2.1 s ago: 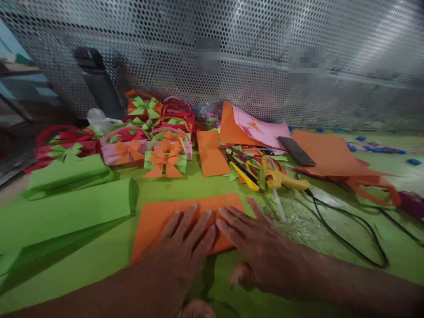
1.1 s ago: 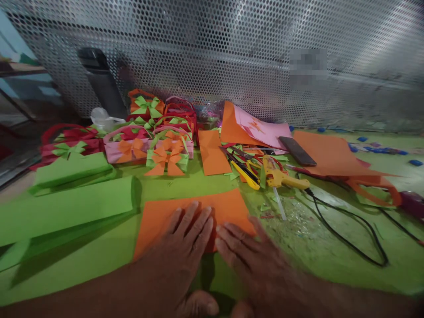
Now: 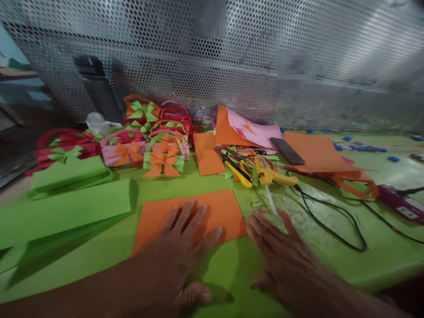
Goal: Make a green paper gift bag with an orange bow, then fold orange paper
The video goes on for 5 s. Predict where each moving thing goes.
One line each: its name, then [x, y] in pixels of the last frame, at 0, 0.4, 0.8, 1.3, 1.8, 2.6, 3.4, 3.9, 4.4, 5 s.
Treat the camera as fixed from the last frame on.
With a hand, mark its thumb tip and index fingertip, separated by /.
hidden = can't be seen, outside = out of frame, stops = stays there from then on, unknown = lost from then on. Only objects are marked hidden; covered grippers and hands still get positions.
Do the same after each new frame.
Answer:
folded orange paper sheet: [190, 220] [195, 213] [198, 215] [199, 215] [199, 216] [197, 209] [191, 190] [206, 201] [206, 207] [206, 219]
left hand: [212, 306]/[222, 232] [223, 286]/[228, 219] [216, 301]/[227, 229] [158, 304]/[176, 242] [123, 276]/[138, 253] [189, 238]/[194, 234] [185, 173]/[184, 174] [200, 194]/[198, 199] unknown
right hand: [248, 277]/[248, 229] [230, 212]/[228, 221] [231, 222]/[230, 228] [231, 221]/[231, 229] [228, 220]/[230, 230] [221, 234]/[228, 230] [237, 187]/[227, 179] [234, 185]/[236, 202] [227, 191]/[235, 204] [228, 180]/[236, 193]

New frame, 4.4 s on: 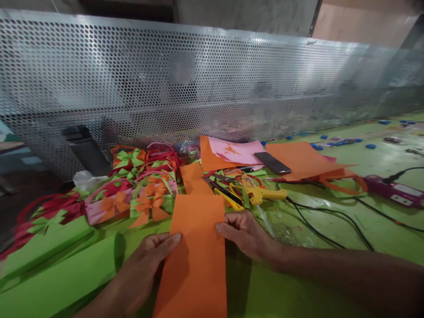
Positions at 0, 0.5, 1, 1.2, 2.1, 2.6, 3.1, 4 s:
folded orange paper sheet: [195, 252] [197, 266] [190, 239] [197, 260] [195, 295] [202, 297] [199, 294] [205, 294]
right hand: [215, 227]/[227, 239] [215, 214]/[226, 225] [212, 236]/[223, 243] [223, 243]/[233, 247] [225, 301]/[217, 282] [232, 228]/[231, 235] [238, 237]/[238, 244] [189, 252]/[184, 262]

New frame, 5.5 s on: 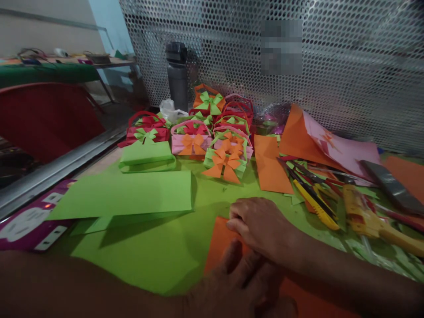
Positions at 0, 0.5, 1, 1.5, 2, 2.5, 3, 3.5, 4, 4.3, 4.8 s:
folded orange paper sheet: [278, 278] [283, 282] [285, 284] [280, 280] [282, 284] [278, 284] [268, 274] [267, 271] [269, 271] [264, 268] [271, 277]
left hand: [275, 307]/[282, 275] [278, 311]/[288, 275] [270, 294]/[277, 278] [260, 293]/[260, 259] outside/[231, 246] outside/[239, 250] [233, 262]/[232, 260] [236, 267]/[239, 235] [243, 277]/[248, 235] [229, 275]/[236, 234] [216, 282]/[234, 236]
right hand: [233, 221]/[237, 228] [234, 222]/[238, 230] [233, 221]/[238, 230] [233, 220]/[233, 212] [230, 219]/[235, 213] [242, 229]/[245, 218] [265, 250]/[256, 246] [250, 276]/[247, 232] [258, 278]/[248, 236] stops

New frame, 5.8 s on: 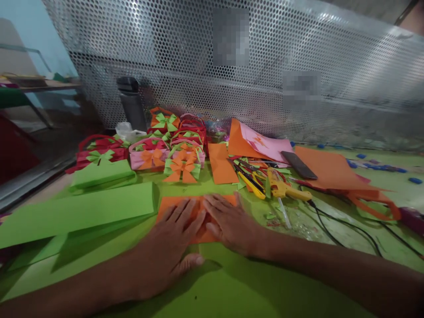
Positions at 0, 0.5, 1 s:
left hand: [200, 264]/[205, 212] [199, 264]/[209, 221] [207, 266]/[221, 224]
right hand: [206, 225]/[202, 203] [246, 223]/[234, 204] [243, 223]/[229, 205]

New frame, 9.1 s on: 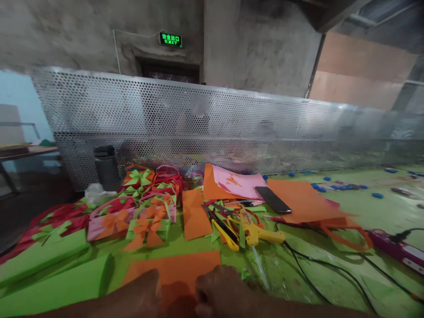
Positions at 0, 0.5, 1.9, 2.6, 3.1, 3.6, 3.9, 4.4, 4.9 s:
folded orange paper sheet: [174, 283] [170, 291] [170, 289] [166, 294] [168, 291] stops
left hand: [174, 314]/outside outside outside/[202, 306] outside/[209, 317] outside/[207, 317] outside/[209, 317] outside/[207, 317] stops
right hand: [196, 317]/[198, 302] outside/[205, 314] [221, 246]/[217, 252] [214, 253]/[214, 256] [216, 251]/[215, 254] [208, 248]/[209, 248] [207, 265]/[204, 245] [210, 259]/[207, 254] [215, 264]/[206, 253]

